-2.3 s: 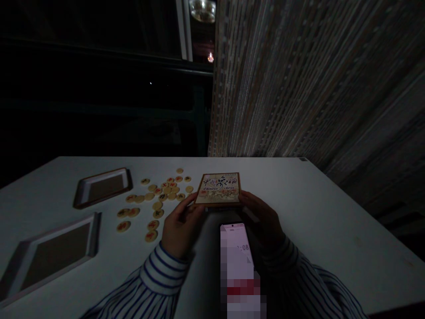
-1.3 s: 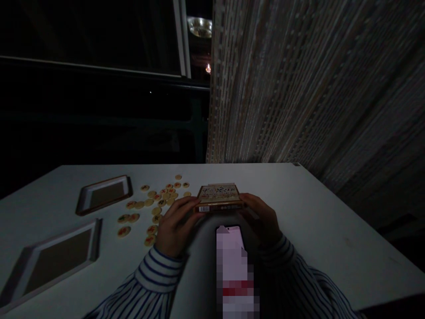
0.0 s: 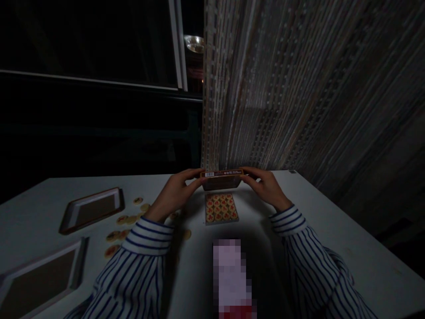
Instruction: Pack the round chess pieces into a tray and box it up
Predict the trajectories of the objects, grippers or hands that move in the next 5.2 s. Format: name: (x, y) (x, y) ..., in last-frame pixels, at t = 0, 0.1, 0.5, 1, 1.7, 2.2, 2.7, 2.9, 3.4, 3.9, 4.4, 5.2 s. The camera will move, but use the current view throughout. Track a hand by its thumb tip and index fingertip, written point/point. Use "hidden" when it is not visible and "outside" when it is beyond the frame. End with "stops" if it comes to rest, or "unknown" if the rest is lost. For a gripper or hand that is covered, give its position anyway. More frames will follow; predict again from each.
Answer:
left hand: (206, 179)/(206, 171) (207, 177)/(207, 170) (206, 174)/(206, 168) (205, 171)/(201, 167) (203, 175)/(202, 170) (205, 176)/(206, 172) (205, 177)/(207, 173) (206, 177)/(206, 173) (206, 178)/(207, 174) (207, 179)/(206, 173) (209, 181)/(208, 175) (209, 184)/(210, 180)
right hand: (242, 178)/(237, 170) (242, 176)/(237, 169) (237, 173)/(233, 167) (233, 169)/(229, 166) (232, 172)/(229, 170) (232, 174)/(230, 172) (233, 176)/(231, 174) (233, 176)/(231, 176) (233, 177)/(232, 177) (235, 179)/(230, 175) (236, 180)/(232, 178) (236, 183)/(233, 181)

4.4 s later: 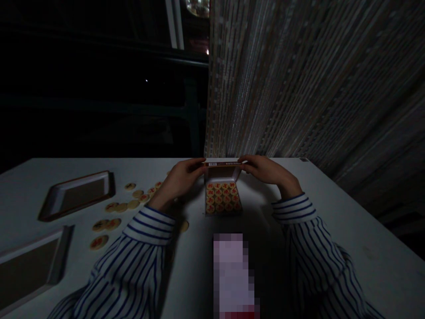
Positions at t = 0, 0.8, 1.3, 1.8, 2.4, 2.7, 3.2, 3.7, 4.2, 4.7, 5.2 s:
printed chess box lid: (222, 171) (222, 172) (223, 172) (223, 175) (223, 177) (223, 179) (223, 182) (223, 185) (224, 188) stops
left hand: (210, 168)/(209, 160) (209, 171)/(210, 166) (208, 172)/(210, 168) (207, 174)/(208, 166) (207, 177)/(208, 171) (207, 181)/(208, 174) (206, 185)/(207, 176) (207, 189)/(207, 179) (207, 194)/(208, 184) (206, 197)/(207, 187) (206, 200)/(208, 191)
right hand: (241, 167)/(237, 164) (242, 170)/(238, 168) (242, 172)/(239, 169) (242, 174)/(239, 171) (244, 178)/(240, 173) (244, 180)/(241, 175) (244, 183)/(241, 177) (245, 186)/(241, 180) (246, 190)/(241, 184) (246, 192)/(241, 186) (246, 195)/(242, 187)

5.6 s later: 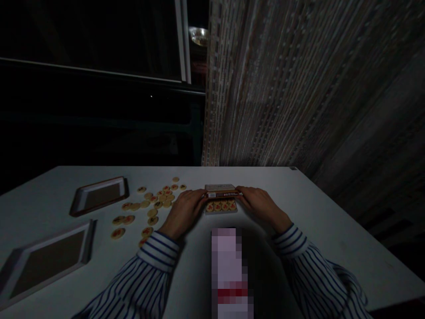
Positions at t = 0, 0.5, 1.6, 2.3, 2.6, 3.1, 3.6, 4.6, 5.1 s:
left hand: (207, 200)/(208, 194) (207, 202)/(208, 196) (207, 207)/(210, 202) (206, 209)/(210, 203) (205, 210)/(209, 204) (204, 212)/(210, 206) (203, 213)/(210, 206) (208, 215)/(212, 204) (208, 215)/(212, 205)
right hand: (238, 197)/(236, 190) (238, 199)/(235, 192) (238, 204)/(236, 197) (239, 206)/(236, 199) (240, 207)/(237, 200) (240, 209)/(237, 202) (240, 210)/(237, 203) stops

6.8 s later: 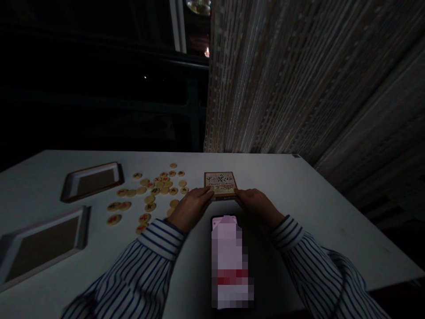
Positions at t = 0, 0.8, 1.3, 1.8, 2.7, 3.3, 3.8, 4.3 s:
left hand: (211, 202)/(215, 193) (212, 202)/(213, 192) (211, 202)/(212, 196) (212, 199)/(213, 195) (220, 182)/(218, 174) (213, 182)/(213, 173) (215, 182)/(213, 174) (220, 183)/(218, 173)
right hand: (238, 200)/(235, 191) (238, 201)/(236, 193) (238, 201)/(235, 195) (236, 199)/(232, 194) (225, 187)/(223, 174) (217, 184)/(215, 173) (220, 183)/(219, 172) (227, 183)/(226, 172)

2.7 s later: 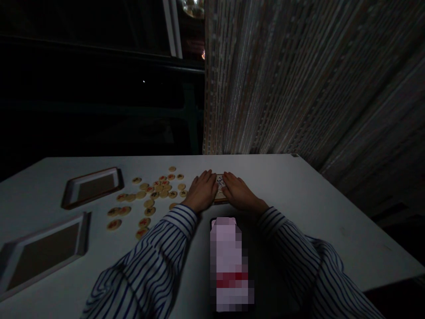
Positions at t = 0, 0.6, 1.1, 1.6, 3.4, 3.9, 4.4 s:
left hand: (218, 185)/(217, 177) (212, 184)/(212, 176) (214, 185)/(212, 176) (219, 185)/(217, 175) (204, 184)/(209, 189) unknown
right hand: (223, 189)/(222, 176) (216, 186)/(213, 175) (219, 185)/(218, 174) (226, 185)/(225, 174) (234, 187)/(231, 185) stops

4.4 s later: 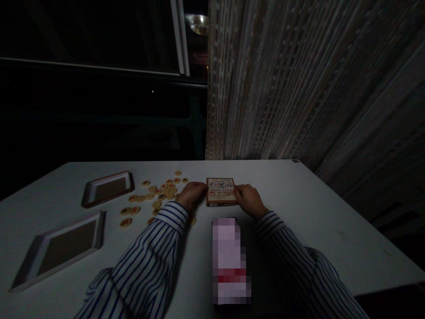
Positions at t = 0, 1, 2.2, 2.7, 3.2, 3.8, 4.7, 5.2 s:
printed chess box lid: (221, 191) (221, 190) (225, 189) (224, 191) (226, 193) (223, 189) (237, 179) (255, 170)
left hand: (209, 187)/(209, 188) (213, 188)/(214, 186) (213, 188)/(216, 187) (213, 187)/(217, 186) (215, 188)/(220, 187) (213, 185)/(216, 184) (224, 179)/(226, 179) (243, 171)/(244, 169)
right hand: (234, 190)/(233, 188) (236, 190)/(233, 188) (238, 183)/(235, 186) (238, 185)/(234, 187) (239, 182)/(235, 185) (238, 184)/(236, 189) (252, 176)/(248, 178) (270, 168)/(269, 168)

